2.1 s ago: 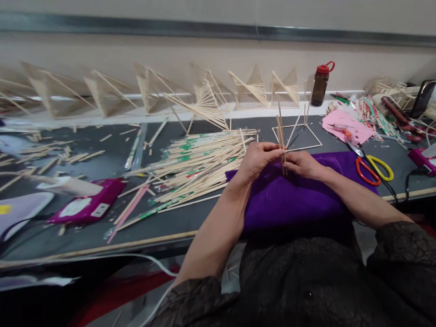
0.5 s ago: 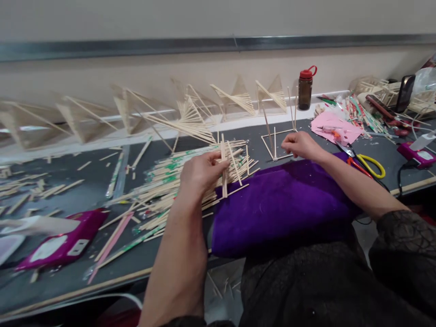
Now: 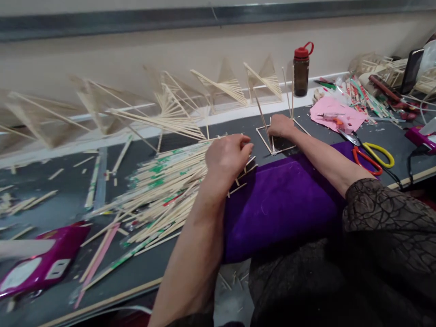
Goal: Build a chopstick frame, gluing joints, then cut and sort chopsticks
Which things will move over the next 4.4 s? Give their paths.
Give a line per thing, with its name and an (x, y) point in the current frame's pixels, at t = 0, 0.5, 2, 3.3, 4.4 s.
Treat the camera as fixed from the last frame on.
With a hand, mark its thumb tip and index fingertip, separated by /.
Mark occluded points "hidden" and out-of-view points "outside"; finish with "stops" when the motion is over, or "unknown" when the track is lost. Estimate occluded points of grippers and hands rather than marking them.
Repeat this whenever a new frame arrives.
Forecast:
bunch of short cut chopsticks: (235, 154) (224, 156) stops
single wooden chopstick: (272, 139) (273, 133) (270, 122) stops
pink hot glue gun: (337, 119) (337, 119) (337, 119) (337, 119) (339, 106)
left hand: (251, 147)/(251, 144) (272, 156)/(271, 147) (275, 157)/(274, 156) (277, 145)/(273, 146) (276, 146)/(275, 145)
right hand: (271, 133)/(272, 129) (271, 127)/(272, 132) (268, 131)/(267, 135) (269, 131)/(270, 138) (336, 116)/(337, 123)

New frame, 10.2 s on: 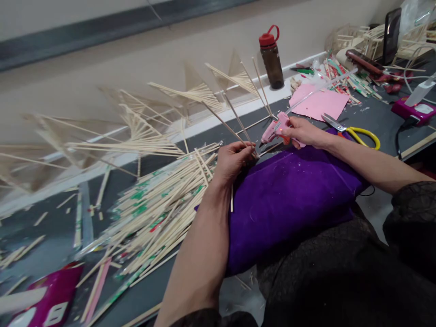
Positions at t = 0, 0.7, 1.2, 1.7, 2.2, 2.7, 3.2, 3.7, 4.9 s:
single wooden chopstick: (238, 119) (237, 118) (238, 118) (243, 118) (239, 119) (241, 121) (242, 122) (243, 123) (252, 116)
pink hot glue gun: (277, 127) (274, 131) (277, 129) (278, 126) (279, 126) (314, 88) (313, 91) (321, 101) (320, 104)
right hand: (275, 134)/(280, 134) (273, 139)/(278, 138) (276, 136)/(281, 134) (278, 133)/(282, 130) (279, 131)/(283, 131) (311, 94)/(314, 98) (320, 99)/(319, 95) (322, 108)/(324, 101) (261, 155)/(260, 151)

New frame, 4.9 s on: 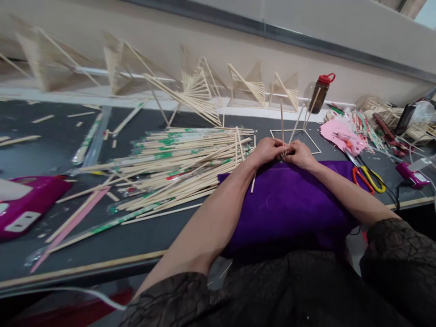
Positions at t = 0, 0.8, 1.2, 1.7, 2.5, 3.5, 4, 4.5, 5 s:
right hand: (284, 159)/(284, 156) (284, 155)/(285, 155) (284, 155)/(285, 155) (288, 157)/(282, 157) (288, 159)/(284, 160) (298, 146)/(295, 147) (292, 150)/(290, 151) (311, 129)/(310, 129) (350, 106)/(342, 111)

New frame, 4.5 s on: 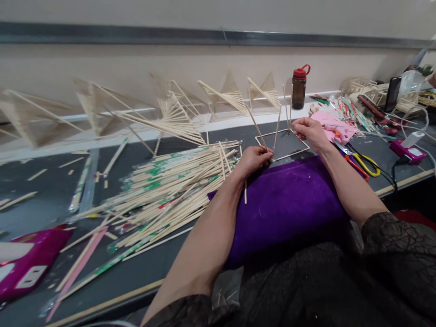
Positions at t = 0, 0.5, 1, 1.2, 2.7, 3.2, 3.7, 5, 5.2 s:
right hand: (293, 126)/(292, 126) (325, 95)/(319, 101) (334, 94)/(337, 114) (315, 148)/(319, 144) (274, 147)/(274, 154) (274, 146)/(274, 154) (274, 146)/(275, 154) (278, 153)/(274, 152) (276, 153)/(273, 155)

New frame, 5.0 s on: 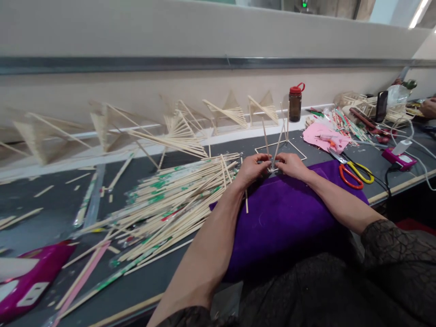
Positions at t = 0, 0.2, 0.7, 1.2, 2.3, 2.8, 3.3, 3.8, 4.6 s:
left hand: (272, 164)/(272, 159) (273, 162)/(273, 158) (267, 158)/(266, 153) (270, 157)/(268, 152) (273, 159)/(274, 156) (274, 160)/(274, 159) (274, 155)/(274, 153) stops
right hand: (277, 164)/(273, 163) (275, 164)/(272, 165) (276, 165)/(273, 166) (276, 164)/(274, 164) (283, 161)/(279, 162) (279, 164)/(274, 161) (275, 165)/(271, 164) (272, 164)/(267, 163) (340, 153)/(339, 160)

